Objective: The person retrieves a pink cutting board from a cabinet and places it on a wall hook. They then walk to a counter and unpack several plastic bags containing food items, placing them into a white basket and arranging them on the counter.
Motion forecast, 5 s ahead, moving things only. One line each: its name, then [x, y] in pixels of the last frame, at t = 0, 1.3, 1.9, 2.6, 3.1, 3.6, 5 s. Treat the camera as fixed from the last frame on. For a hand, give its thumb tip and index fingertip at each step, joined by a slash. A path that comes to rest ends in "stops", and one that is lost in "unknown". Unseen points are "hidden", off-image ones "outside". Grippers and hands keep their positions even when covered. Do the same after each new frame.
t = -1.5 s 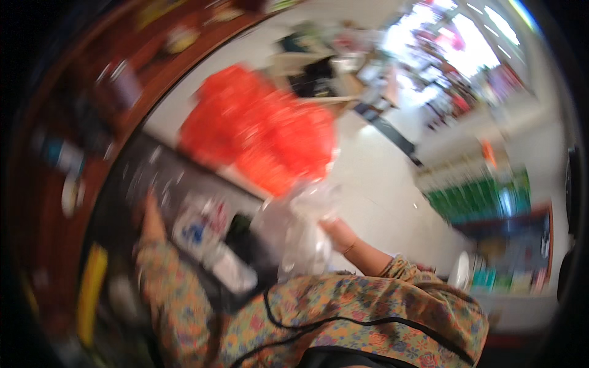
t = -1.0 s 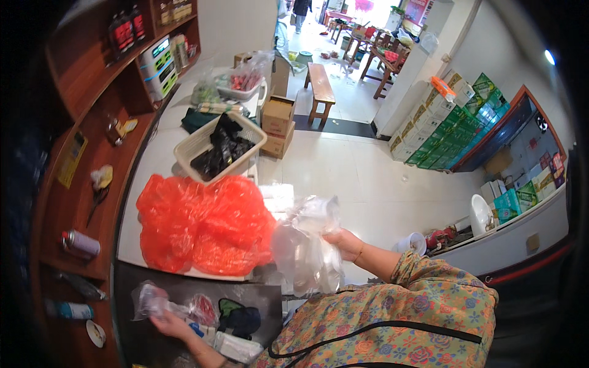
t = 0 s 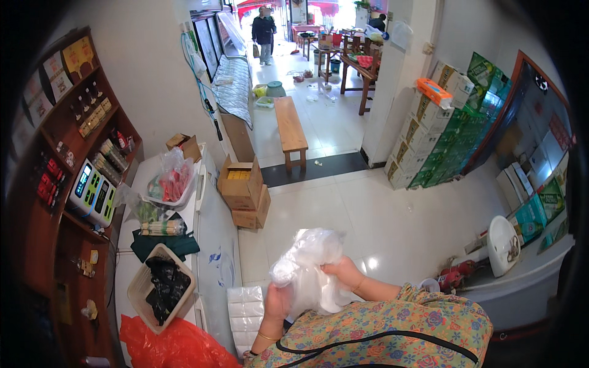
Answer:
bundle of translucent white plastic bags: [311, 270] [238, 180] [249, 169] [262, 159] [259, 154] [224, 159] [221, 130]
left hand: [278, 278]/[284, 266] [224, 204]/[221, 202] [251, 187]/[237, 184] [267, 169]/[255, 170] [258, 165]/[251, 164] [222, 176]/[215, 170] [182, 179]/[174, 169]
right hand: [321, 269]/[317, 260] [241, 177]/[235, 175] [254, 169]/[248, 166] [266, 159]/[261, 159] [261, 156]/[259, 157] [225, 161]/[226, 161] [220, 126]/[222, 123]

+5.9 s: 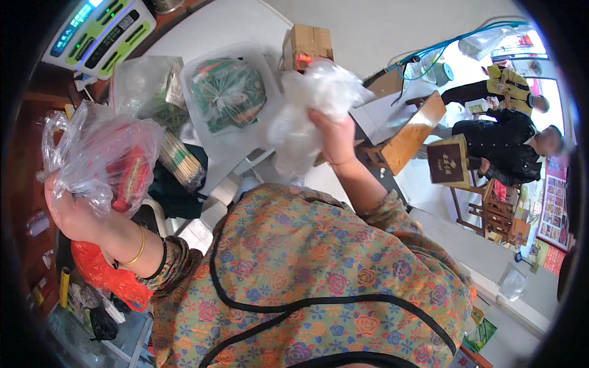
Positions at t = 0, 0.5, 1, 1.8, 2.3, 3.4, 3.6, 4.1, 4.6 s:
bundle of translucent white plastic bags: [313, 109] [335, 118] [420, 151] [440, 136] [410, 101] [240, 104] hidden hidden hidden
clear plastic carrier bag for red packets: [109, 161] [252, 116] [250, 120] [172, 145] [162, 164] [166, 129] [197, 131] [254, 137] [285, 153]
tied clear bag of green packets: [226, 94] [226, 94] [224, 75] [157, 60] [116, 83] [167, 44] [198, 47] [242, 87] [249, 125]
translucent white plastic tub: [232, 103] [232, 103] [232, 103] [232, 103] [232, 103] [232, 103] [232, 103] [243, 104] [268, 144]
left hand: [68, 184]/[66, 170] [211, 115]/[212, 104] [231, 110]/[224, 95] [111, 122]/[117, 93] [81, 142]/[81, 109] [131, 106]/[137, 60] [158, 94]/[166, 54] [223, 113]/[216, 104] [255, 228]/[247, 219]
right hand: [315, 112]/[317, 101] [331, 123]/[336, 113] [429, 165]/[431, 156] [457, 148]/[456, 132] [429, 106]/[425, 92] [245, 102]/[261, 83] [250, 107]/[263, 85] [286, 139]/[283, 136] [321, 155]/[314, 150]

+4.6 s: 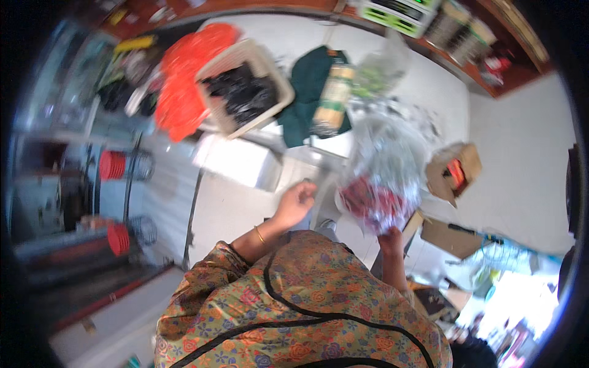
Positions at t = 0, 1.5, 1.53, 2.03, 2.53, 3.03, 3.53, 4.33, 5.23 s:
clear plastic carrier bag for red packets: [375, 195] [108, 131] [110, 127] [113, 105] [111, 105] [111, 108] [114, 108] [94, 110] [98, 110]
tied clear bag of green packets: [387, 152] [101, 122] [103, 118] [119, 90] stops
translucent white plastic tub: [382, 175] [105, 126] [108, 122] [117, 98] stops
left hand: [310, 200]/[314, 188] [110, 142]/[107, 137] [111, 138]/[108, 134] [108, 120]/[109, 114] [100, 113]/[101, 112] [94, 119]/[95, 119] [114, 113]/[118, 104] [122, 114]/[130, 99] [126, 114]/[129, 112]
right hand: [389, 225]/[388, 218] [116, 134]/[117, 131] [117, 130]/[118, 127] [126, 117]/[129, 114] [104, 115]/[106, 114] [109, 120]/[114, 117] [104, 108]/[106, 90] [84, 125]/[89, 101] [88, 124]/[96, 102]

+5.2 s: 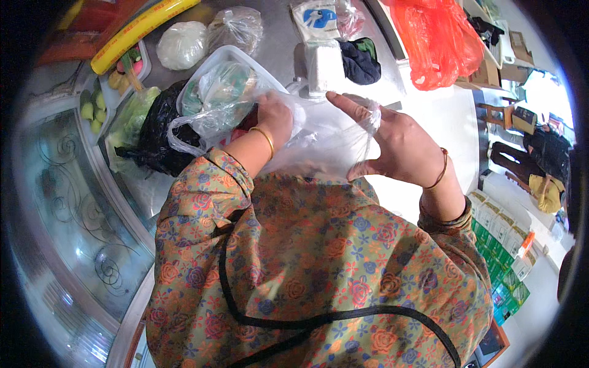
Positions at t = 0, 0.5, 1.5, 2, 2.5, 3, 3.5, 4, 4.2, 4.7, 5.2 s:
clear plastic carrier bag for red packets: [304, 133] [292, 133] [322, 143] [345, 129] [379, 83] [226, 111] [281, 95] [254, 74] [251, 88] [277, 69] [264, 50]
small bunch of red sauce packets: [247, 131] [243, 132] [178, 132] [199, 158] [255, 132] [257, 146] stops
thick bunch of red sauce packets: hidden hidden hidden hidden hidden [134, 143] [246, 107] [254, 134] [246, 127] [195, 107] [246, 133]
left hand: [283, 120]/[280, 114] [281, 121]/[274, 111] [152, 156]/[144, 155] [181, 177]/[175, 174] [254, 152]/[227, 125] [141, 184]/[132, 176] [244, 115]/[236, 89] [246, 129]/[236, 108] [245, 133]/[229, 110] [200, 122]/[178, 103] [246, 150]/[241, 130]
right hand: [353, 179]/[335, 98] [345, 172]/[328, 91] [398, 223]/[387, 36] unknown

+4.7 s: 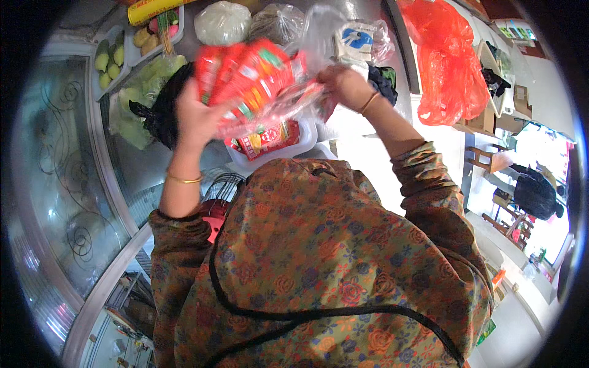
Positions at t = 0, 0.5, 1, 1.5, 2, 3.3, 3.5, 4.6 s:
clear plastic carrier bag for red packets: [308, 74] [306, 53] [314, 53] [308, 59] [311, 57] [303, 68] stops
small bunch of red sauce packets: [265, 140] [265, 140] [265, 140] hidden hidden hidden [276, 144] [287, 150]
thick bunch of red sauce packets: [244, 81] [270, 124] [288, 129] [288, 129] [288, 129] [253, 121] [260, 129] hidden
thin bunch of red sauce packets: hidden hidden hidden [289, 82] [308, 54] [272, 131] [300, 94] [251, 126]
left hand: [236, 99]/[218, 74] [262, 141]/[262, 121] [310, 95]/[309, 96] [292, 94]/[287, 95] [302, 103]/[295, 101] [248, 140]/[244, 122] [286, 158]/[281, 138] [267, 145]/[264, 135]
right hand: [325, 96]/[315, 80] [341, 62]/[335, 54] [334, 72]/[337, 69] [294, 84]/[295, 70] [289, 77]/[291, 64] [287, 136]/[279, 117] [307, 108]/[312, 87] [263, 125]/[256, 118]

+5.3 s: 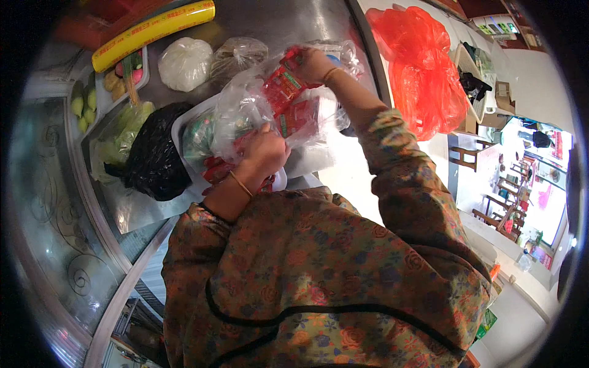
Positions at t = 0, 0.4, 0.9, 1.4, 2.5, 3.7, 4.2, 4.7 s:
clear plastic carrier bag for red packets: [271, 101] [257, 100] [278, 102] [278, 83] [298, 91] [304, 90] stops
stack of red sauce packets: [285, 87] [277, 99] [270, 86] [285, 125] [205, 136] [257, 185] [360, 138] [283, 130]
left hand: [284, 147]/[276, 146] [275, 96]/[272, 82] [258, 87]/[263, 80] [271, 131]/[279, 117] [186, 133]/[183, 103] [213, 156]/[216, 142] [202, 177]/[195, 166] [254, 187]/[241, 171]
right hand: [284, 65]/[287, 59] [288, 126]/[296, 116] [285, 110]/[291, 102] [293, 109]/[293, 89] [267, 120]/[275, 110] [249, 180]/[255, 147] [368, 131]/[376, 118] [282, 133]/[294, 106]

